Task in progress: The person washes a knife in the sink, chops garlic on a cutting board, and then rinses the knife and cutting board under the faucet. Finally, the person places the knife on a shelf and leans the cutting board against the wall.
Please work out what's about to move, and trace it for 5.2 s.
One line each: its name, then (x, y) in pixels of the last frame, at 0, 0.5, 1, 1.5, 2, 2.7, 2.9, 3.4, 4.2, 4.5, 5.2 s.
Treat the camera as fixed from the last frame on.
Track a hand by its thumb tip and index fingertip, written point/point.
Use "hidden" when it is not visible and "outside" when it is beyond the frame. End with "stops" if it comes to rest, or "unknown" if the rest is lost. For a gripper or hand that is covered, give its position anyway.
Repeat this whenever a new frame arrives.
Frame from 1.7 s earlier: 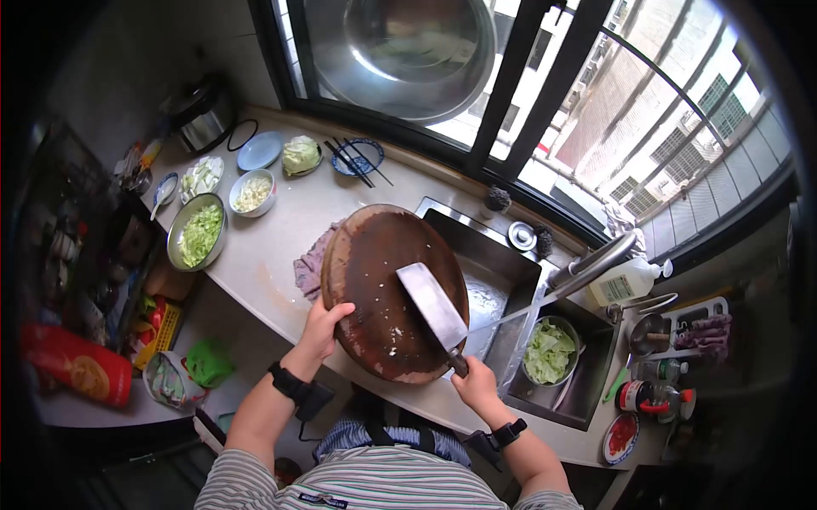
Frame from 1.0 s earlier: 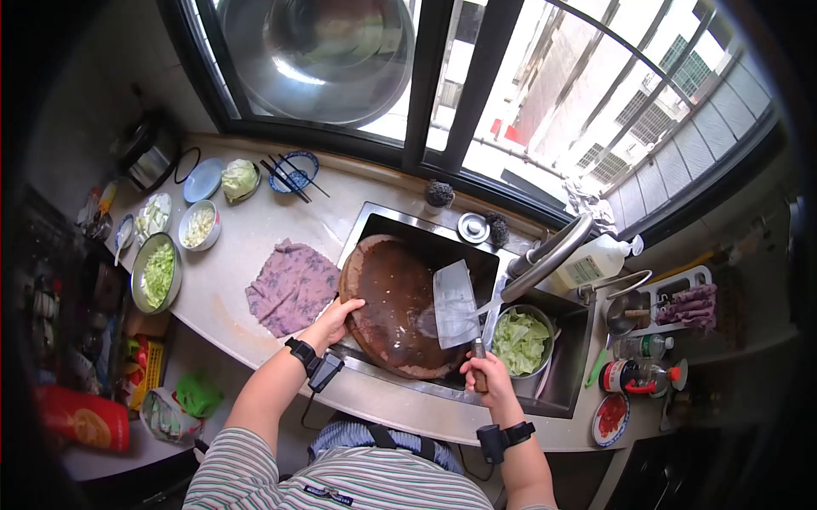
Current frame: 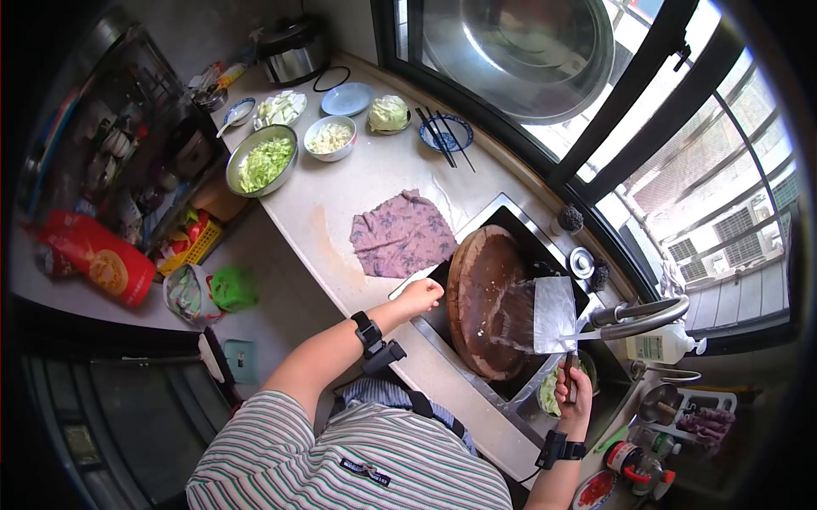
steel cleaver with wooden handle: (555, 319) (563, 323) (562, 320) (563, 322) (565, 318) (559, 309) (553, 301) (555, 306) (553, 325) (515, 290) (510, 279)
left hand: (441, 290)/(441, 293) (480, 251)/(475, 262) (474, 298)/(473, 287) (479, 262)/(480, 265) (470, 253)/(468, 267) (471, 311)/(468, 302) (457, 299)/(453, 296) (434, 293)/(432, 285) (428, 299)/(428, 292) (425, 301)/(425, 295) (411, 298)/(412, 293)
right hand: (574, 369)/(563, 366) (578, 376)/(567, 371) (577, 374)/(567, 369) (574, 377)/(565, 372) (576, 376)/(566, 371) (572, 365)/(562, 360) (569, 356)/(558, 351) (565, 352)/(557, 349) (533, 349)/(532, 357) (510, 334)/(512, 338) (520, 319)/(512, 327)

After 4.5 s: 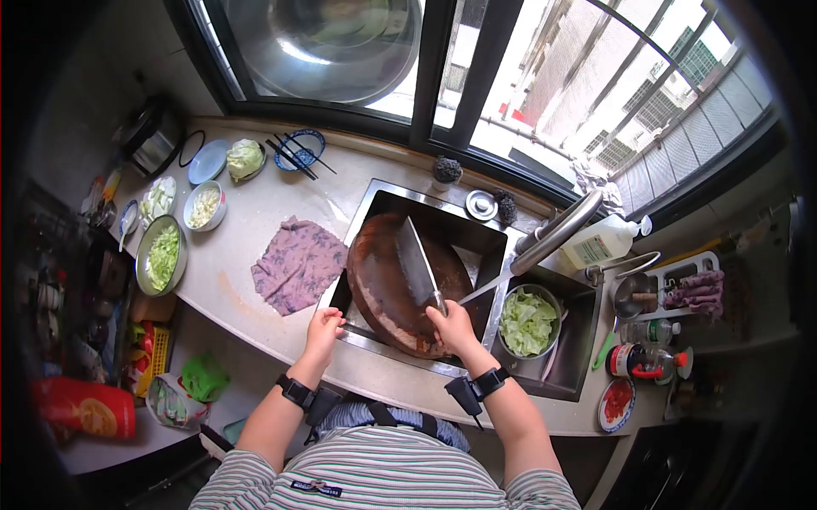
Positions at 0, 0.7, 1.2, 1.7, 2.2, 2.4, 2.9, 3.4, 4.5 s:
steel cleaver with wooden handle: (417, 265) (402, 258) (473, 284) (466, 307) (476, 274) (471, 270) (462, 279) (434, 283) (445, 278)
left hand: (337, 316)/(337, 310) (324, 320)/(325, 313) (316, 321)/(318, 314) (320, 318)/(321, 311) (315, 321)/(315, 313) (313, 323)/(314, 317) unknown
right hand: (433, 308)/(438, 310) (431, 291)/(427, 303) (466, 317)/(468, 325) (473, 343)/(473, 351) (507, 315)/(510, 324) (511, 313)/(511, 322) (502, 320)/(504, 329) (475, 323)/(472, 334) (459, 308)/(459, 320)

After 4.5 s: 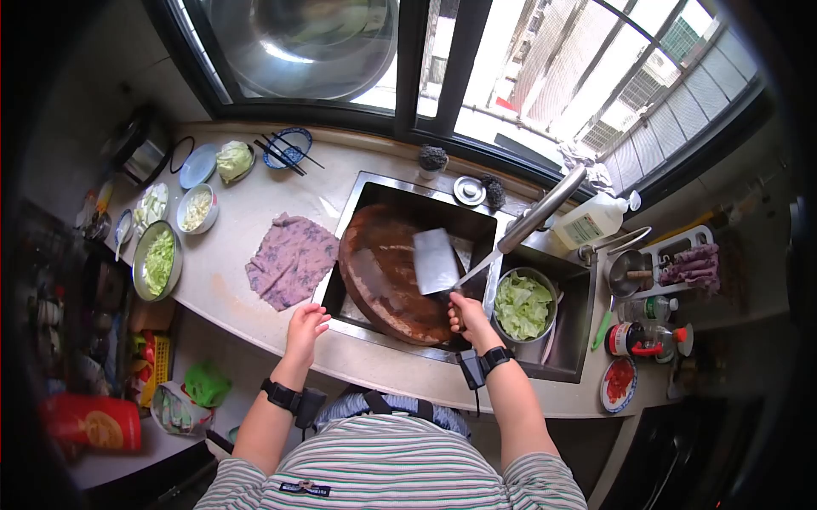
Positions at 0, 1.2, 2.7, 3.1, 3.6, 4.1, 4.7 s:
steel cleaver with wooden handle: (437, 264) (401, 254) (452, 278) (447, 277) (453, 279) (477, 288) (449, 273)
left hand: (316, 313)/(317, 306) (306, 322)/(306, 315) (367, 294)/(372, 289) (486, 255)/(491, 265) (504, 294)/(496, 266) (431, 269)/(413, 257) (496, 260)/(489, 269)
right hand: (452, 293)/(452, 305) (415, 295)/(424, 303) (511, 302)/(511, 295) (519, 304)/(517, 295) (521, 304)/(517, 294) (538, 317)/(534, 305) (517, 313)/(518, 302)

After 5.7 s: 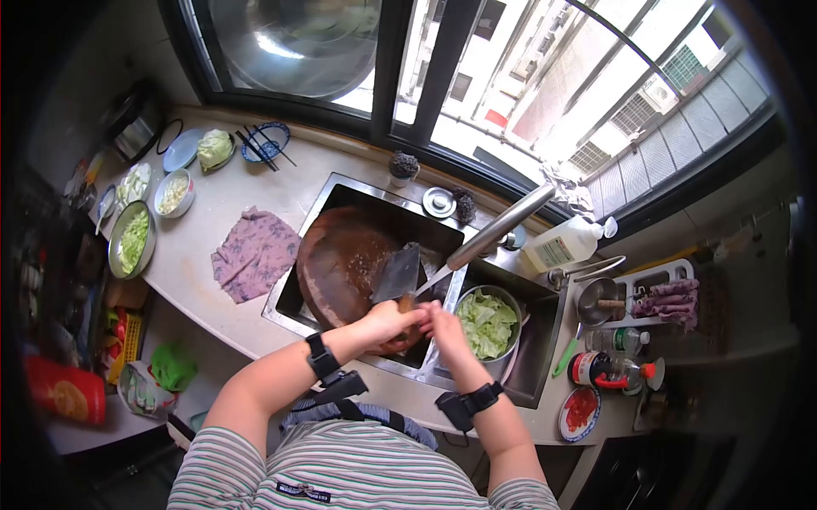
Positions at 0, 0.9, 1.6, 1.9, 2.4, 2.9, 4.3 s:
steel cleaver with wooden handle: (398, 277) (377, 280) (243, 294) (77, 329) hidden hidden hidden
left hand: (420, 312)/(404, 328) (378, 350)/(368, 344) (166, 369)/(166, 367) (132, 420)/(134, 420) (104, 422)/(105, 422) (76, 386)/(77, 386) (78, 376)/(79, 375)
right hand: (433, 302)/(420, 317) (479, 273)/(473, 283) (244, 336)/(256, 335) (93, 354)/(99, 359) (31, 257)/(33, 254) unknown

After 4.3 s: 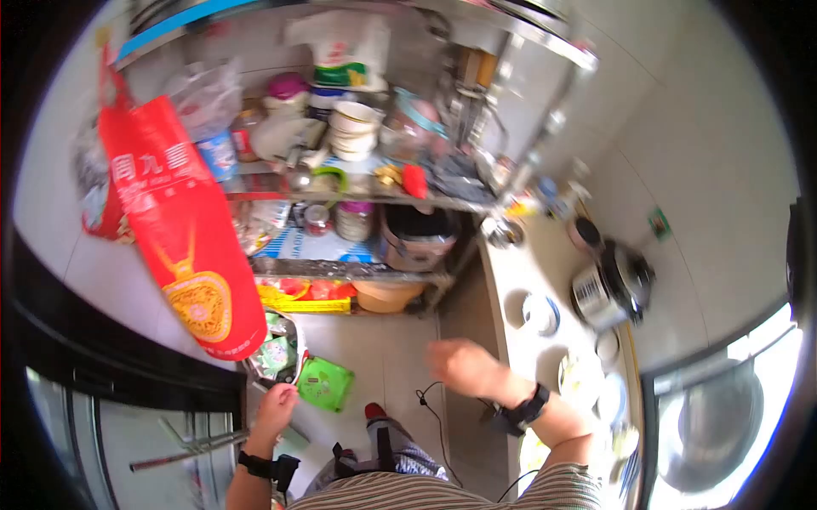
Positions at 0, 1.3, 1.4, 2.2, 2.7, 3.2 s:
left hand: (294, 393)/(295, 391) outside outside outside outside outside
right hand: (440, 373)/(434, 362) outside outside outside unknown

